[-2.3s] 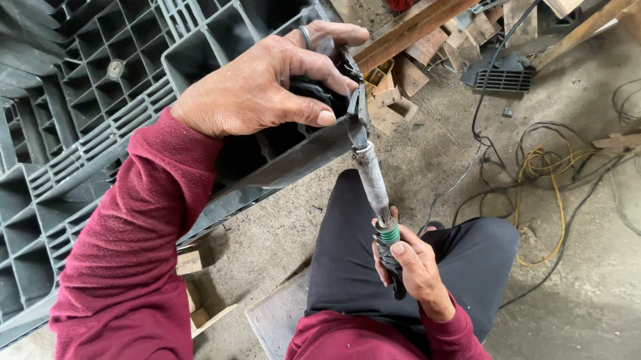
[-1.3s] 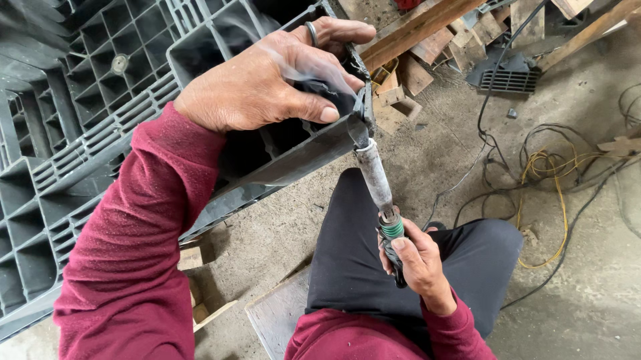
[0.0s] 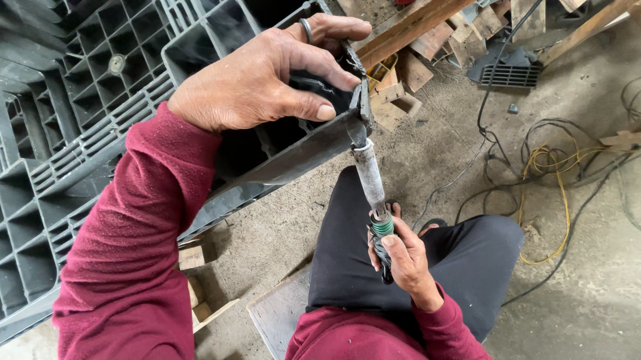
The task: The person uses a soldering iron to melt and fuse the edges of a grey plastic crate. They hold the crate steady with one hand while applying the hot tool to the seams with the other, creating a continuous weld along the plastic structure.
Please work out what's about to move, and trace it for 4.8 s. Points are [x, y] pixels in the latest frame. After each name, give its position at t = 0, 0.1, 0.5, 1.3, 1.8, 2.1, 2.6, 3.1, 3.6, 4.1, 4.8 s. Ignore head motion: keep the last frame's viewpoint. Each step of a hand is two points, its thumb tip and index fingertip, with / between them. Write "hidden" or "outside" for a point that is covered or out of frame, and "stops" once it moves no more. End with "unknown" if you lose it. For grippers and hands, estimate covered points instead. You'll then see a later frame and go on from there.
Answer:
soldering iron with green and black handle: [375, 194] [374, 194] [374, 194] [374, 196] [368, 201] [372, 196] [365, 206] [373, 197] [375, 195] [372, 196] [370, 199]
right hand: [389, 238]/[374, 217] [390, 238]/[374, 216] [388, 239]/[373, 219] [390, 238]/[372, 219] [386, 243]/[371, 229] [385, 239]/[374, 219] [382, 254]/[355, 238] [391, 240]/[368, 223] [395, 239]/[375, 222] [388, 240]/[373, 223] [386, 243]/[368, 226]

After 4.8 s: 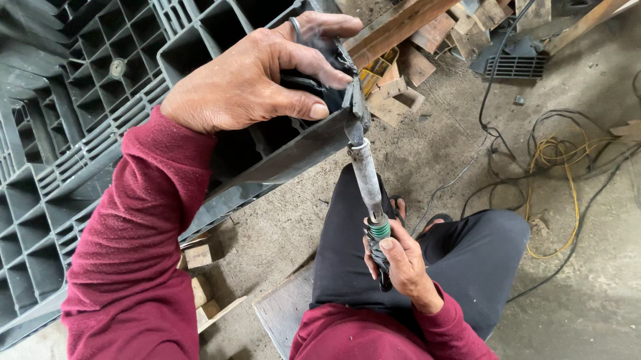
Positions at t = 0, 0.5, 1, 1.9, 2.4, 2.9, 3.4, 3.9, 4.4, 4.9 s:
soldering iron with green and black handle: [372, 197] [400, 193] [380, 193] [394, 176] [383, 182] [378, 184] [378, 185] [377, 183] [378, 185] [376, 192]
left hand: [323, 120]/[342, 94] [330, 104]/[347, 87] [337, 100]/[346, 85] [337, 100]/[348, 84] [336, 100]/[348, 82] [334, 101]/[347, 82] [332, 105]/[344, 83] [335, 104]/[348, 86] [335, 102]/[348, 83] [346, 102]/[354, 83]
right hand: [388, 241]/[370, 224] [410, 234]/[393, 215] [398, 234]/[372, 220] [403, 210]/[407, 185] [397, 222]/[391, 199] [395, 223]/[383, 203] [392, 224]/[385, 202] [390, 223]/[382, 203] [393, 226]/[378, 209] [396, 233]/[362, 221]

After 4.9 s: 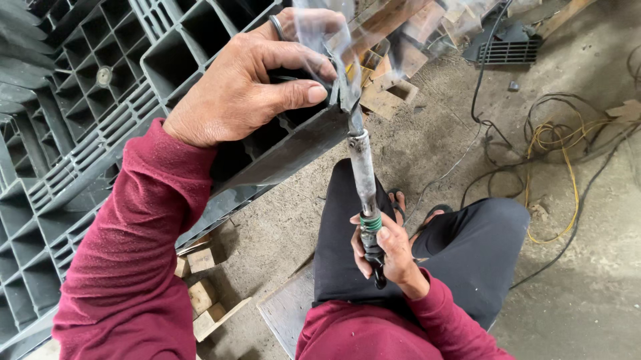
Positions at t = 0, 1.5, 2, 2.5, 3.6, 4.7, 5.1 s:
soldering iron with green and black handle: [366, 190] [358, 195] [365, 185] [364, 189] [396, 188] stops
left hand: [321, 102]/[329, 82] [317, 102]/[329, 86] [317, 102]/[329, 85] [306, 99]/[326, 88] [301, 89]/[323, 83] stops
right hand: [386, 230]/[354, 219] [375, 234]/[352, 221] [377, 222]/[369, 204] [378, 229]/[366, 211] [411, 230]/[414, 223] [406, 232]/[418, 216] [400, 236]/[417, 216]

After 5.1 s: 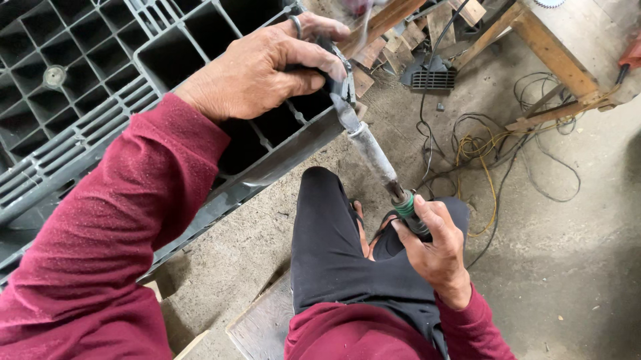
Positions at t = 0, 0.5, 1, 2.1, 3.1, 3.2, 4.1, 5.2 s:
soldering iron with green and black handle: [389, 177] [397, 196] [361, 192] [358, 188] [380, 192] [386, 190] [371, 187] [354, 192]
left hand: [317, 87]/[340, 79] [312, 90]/[335, 80] [314, 94]/[338, 83] [319, 91]/[338, 79] [310, 84]/[327, 64] [306, 81]/[321, 59] [288, 77]/[303, 64] [349, 217]/[354, 205]
right hand: [396, 223]/[416, 197] [397, 262]/[382, 224] [379, 232]/[356, 217] [375, 225]/[357, 208] [380, 238]/[374, 215] [383, 238]/[376, 215] [393, 233]/[381, 211] [370, 223]/[362, 202]

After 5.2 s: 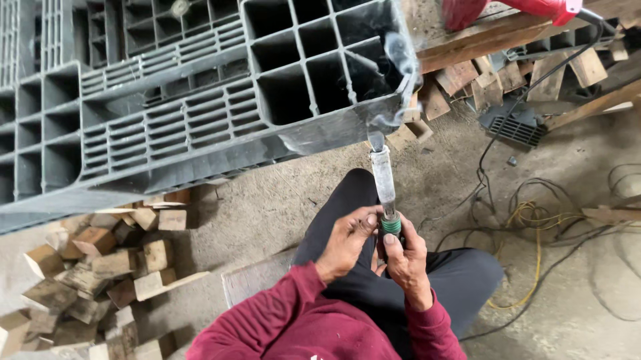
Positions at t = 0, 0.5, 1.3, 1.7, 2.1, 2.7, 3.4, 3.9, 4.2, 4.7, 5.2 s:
soldering iron with green and black handle: [387, 198] [378, 196] [389, 189] [389, 192] [438, 207] [484, 211] [475, 197] stops
left hand: [372, 216]/[382, 210] [377, 225]/[392, 218] [384, 218]/[395, 210] [385, 221]/[388, 206] [369, 89]/[379, 75] [392, 92]/[396, 73] [393, 99]/[400, 85] [399, 95]/[397, 86] [396, 97]/[402, 86] stops
right hand: [390, 234]/[391, 212] [386, 232]/[391, 208] [389, 225]/[393, 201] [391, 229]/[395, 206] [415, 253]/[435, 225] [471, 289]/[512, 244] [473, 272]/[506, 227] [471, 271]/[508, 227] [474, 270]/[510, 227] [477, 270]/[511, 221] [480, 272]/[514, 221]

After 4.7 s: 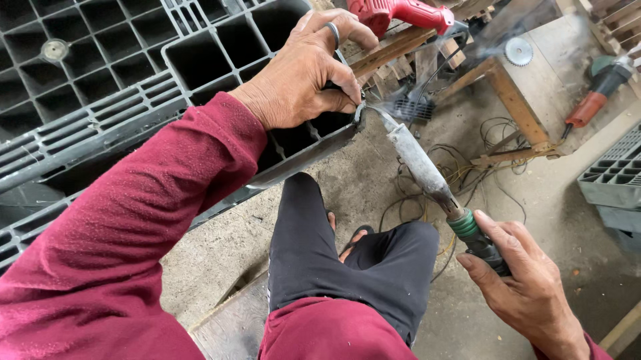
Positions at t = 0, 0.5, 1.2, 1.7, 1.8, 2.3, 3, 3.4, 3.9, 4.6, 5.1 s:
soldering iron with green and black handle: [440, 191] [443, 191] [452, 191] [454, 190] [454, 191] [446, 198] [454, 203] [455, 203] [451, 204] [449, 206] [455, 210]
left hand: [348, 114]/[356, 107] [353, 117]/[355, 107] [351, 118]/[356, 107] [354, 117]/[356, 106] [354, 117]/[358, 106] stops
right hand: [462, 260]/[480, 211] [466, 261]/[484, 211] [484, 269]/[496, 209] [483, 269]/[499, 206] [481, 270]/[499, 206] [476, 283]/[491, 217] [482, 287]/[499, 223] [487, 295]/[507, 223] [485, 300]/[503, 230] [500, 310]/[476, 271] [485, 295]/[503, 231]

